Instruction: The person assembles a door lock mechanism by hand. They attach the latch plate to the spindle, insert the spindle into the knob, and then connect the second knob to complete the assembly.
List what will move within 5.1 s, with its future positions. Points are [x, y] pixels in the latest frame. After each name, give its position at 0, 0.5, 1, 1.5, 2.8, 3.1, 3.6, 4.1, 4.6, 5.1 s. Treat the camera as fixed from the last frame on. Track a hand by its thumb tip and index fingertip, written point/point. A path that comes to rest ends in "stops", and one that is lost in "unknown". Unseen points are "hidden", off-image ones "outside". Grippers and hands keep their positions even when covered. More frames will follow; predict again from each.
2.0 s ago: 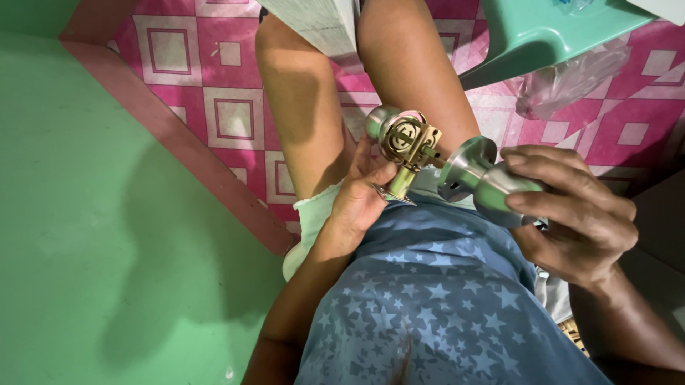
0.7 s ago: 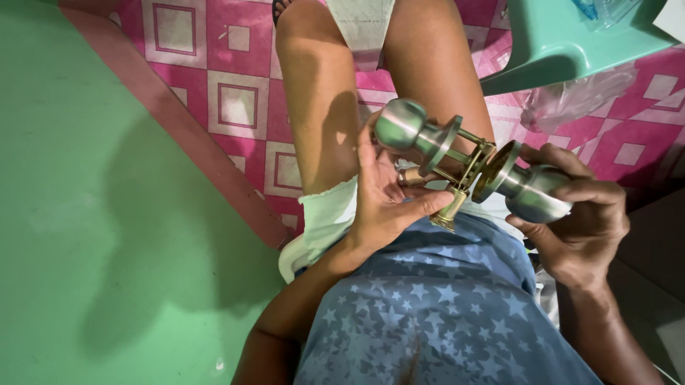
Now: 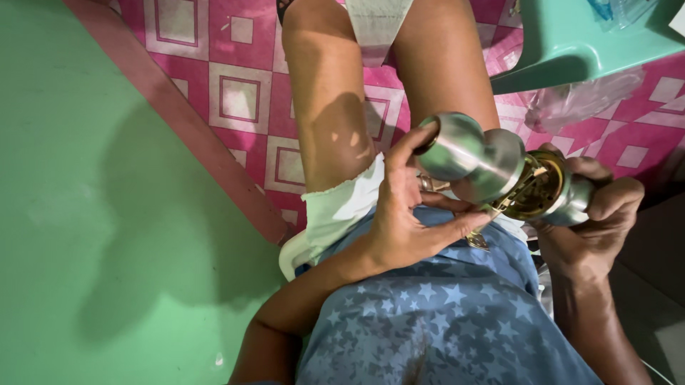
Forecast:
steel keyed door knob with spindle and brass latch: [476, 163] [477, 166] [446, 143] [425, 144] [427, 145] [431, 148] [434, 146] [414, 149] [402, 147] [410, 150]
steel door knob with brass-lined round plate: [559, 195] [560, 197] [529, 203] [494, 215] [489, 206] [489, 206] [489, 206] [489, 206] [486, 210] [549, 211]
left hand: [482, 219]/[427, 130] [485, 221]/[427, 134] [452, 215]/[412, 105] [451, 203]/[406, 112] [439, 199]/[414, 113] [452, 210]/[411, 105] [458, 199]/[416, 106] [434, 194]/[399, 104] [421, 187]/[378, 101] [439, 191]/[385, 103]
right hand: [527, 217]/[593, 207] [529, 213]/[594, 212] [530, 222]/[552, 227] [498, 234]/[498, 242] [482, 185]/[474, 109] [473, 187]/[453, 124] [472, 175]/[488, 131] [468, 206]/[481, 155] [485, 234]/[491, 189] [516, 233]/[550, 183]

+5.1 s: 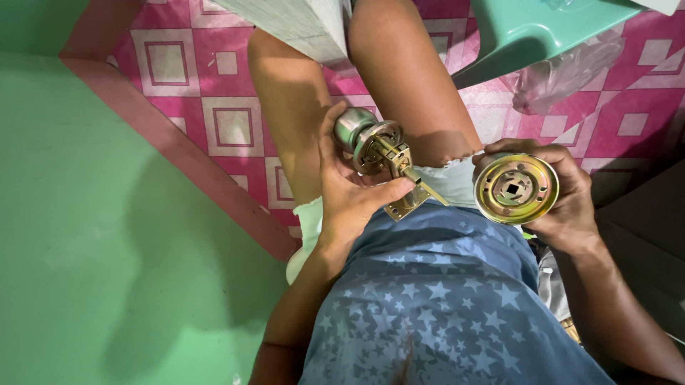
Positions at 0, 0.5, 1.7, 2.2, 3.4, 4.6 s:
steel door knob with brass-lined round plate: [516, 188] [516, 186] [512, 187] [509, 187] [493, 182] [460, 187]
left hand: [408, 183]/[346, 105] [411, 184]/[347, 106] [413, 182]/[347, 106] [416, 182]/[351, 107] [421, 175]/[342, 105] [421, 175]/[355, 107]
right hand: [495, 213]/[518, 160] [495, 211]/[519, 155] [492, 212]/[515, 156] [493, 209]/[516, 152] [492, 204]/[519, 162] [447, 205]/[487, 171]

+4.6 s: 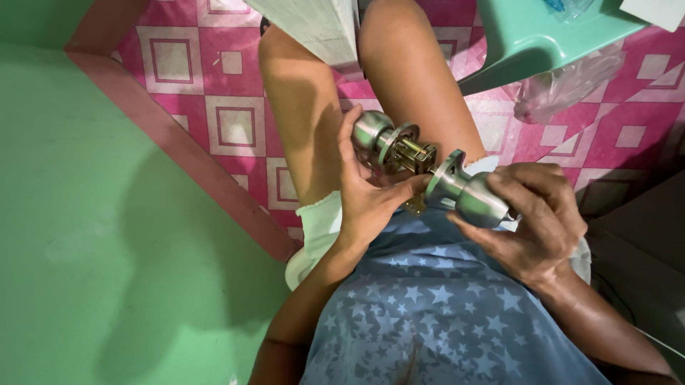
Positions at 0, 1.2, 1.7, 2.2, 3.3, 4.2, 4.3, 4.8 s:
steel keyed door knob with spindle and brass latch: [392, 143] [408, 147] [372, 140] [399, 145] [393, 159] [401, 157] [400, 155] [405, 161]
steel door knob with brass-lined round plate: [469, 191] [448, 202] [464, 172] [481, 164] [483, 170] [475, 156] [475, 156] [481, 164]
left hand: [428, 178]/[364, 110] [418, 191]/[394, 110] [417, 166]/[338, 111] [445, 169]/[368, 120] [443, 179]/[343, 114] [465, 188]/[415, 126] [467, 195]/[414, 127] [471, 202]/[426, 139]
right hand: [452, 209]/[495, 176] [427, 210]/[461, 169] [440, 187]/[464, 147] [457, 181]/[484, 147] [465, 193]/[486, 152] [502, 163]/[487, 114] [500, 164]/[490, 124] [518, 152]/[478, 142]

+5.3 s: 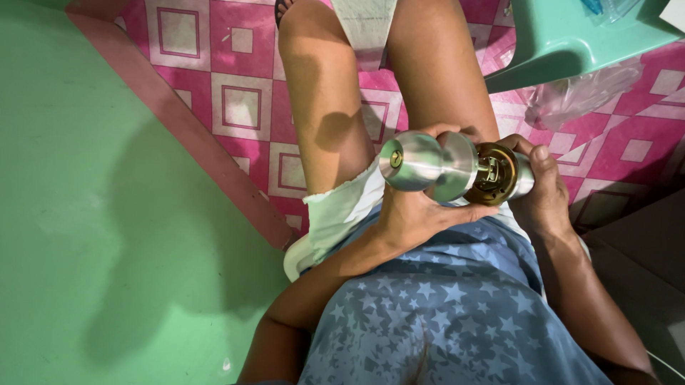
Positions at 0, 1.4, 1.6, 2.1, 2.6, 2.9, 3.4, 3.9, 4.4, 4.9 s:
steel keyed door knob with spindle and brass latch: [435, 166] [435, 155] [438, 152] [432, 152] [428, 156] [429, 148] [431, 146] [422, 141] stops
left hand: [494, 210]/[459, 144] [478, 178]/[466, 149] [478, 177]/[459, 148] [487, 194]/[455, 156] [480, 179]/[460, 140] [454, 162]/[463, 124] [454, 155]/[449, 134] [440, 143]/[446, 154] [437, 149]/[458, 144] [431, 143]/[454, 131]
right hand: [545, 148]/[489, 159] [495, 194]/[511, 157] [496, 194]/[516, 156] [493, 197]/[523, 166] [488, 193]/[527, 167] [486, 200]/[520, 167] [487, 196]/[518, 163] [480, 187]/[518, 150] [489, 195]/[530, 158] [480, 189]/[517, 150]

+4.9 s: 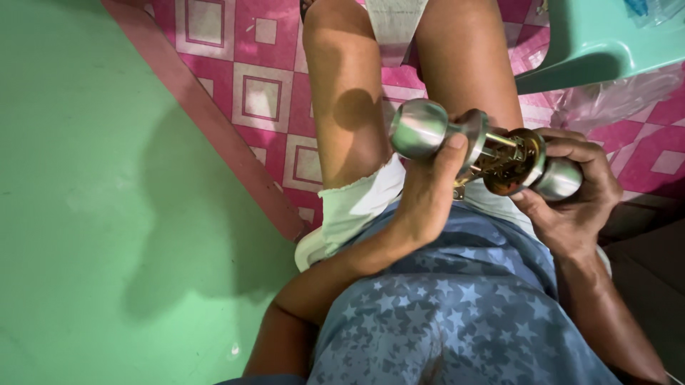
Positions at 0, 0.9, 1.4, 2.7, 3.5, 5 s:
steel keyed door knob with spindle and brass latch: [445, 136] [424, 128] [426, 133] [432, 132] [438, 125] [421, 135]
steel door knob with brass-lined round plate: [537, 170] [518, 151] [516, 139] [516, 140] [522, 137] [516, 145]
left hand: [458, 138]/[480, 128] [484, 178]/[470, 144] [428, 126]/[450, 131] [448, 134]/[467, 140] [474, 170]/[460, 144] [461, 176]/[456, 141]
right hand: [506, 188]/[547, 150] [526, 176]/[540, 127] [519, 156]/[534, 119] [521, 166]/[537, 123] [524, 164]/[547, 125] [531, 170]/[537, 128]

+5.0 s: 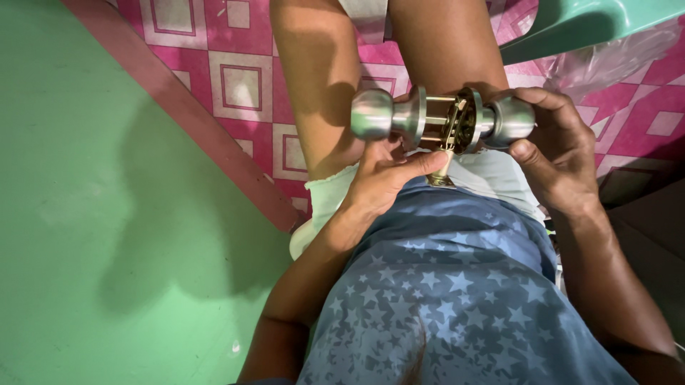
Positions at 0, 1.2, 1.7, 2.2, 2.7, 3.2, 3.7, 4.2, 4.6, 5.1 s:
left hand: [443, 158]/[438, 121] [444, 157]/[413, 89] [456, 163]/[423, 100] [451, 164]/[439, 124] [445, 166]/[424, 107] [441, 163]/[405, 93] [440, 156]/[410, 96] [442, 155]/[414, 90] [420, 136]/[412, 89] [414, 131]/[385, 81]
right hand: [512, 146]/[517, 101] [515, 143]/[522, 102] [521, 143]/[524, 102] [521, 143]/[526, 98] [520, 134]/[517, 94] [505, 157]/[525, 109] [503, 163]/[529, 113] [511, 156]/[524, 98] [497, 164]/[522, 106] [505, 157]/[513, 102]

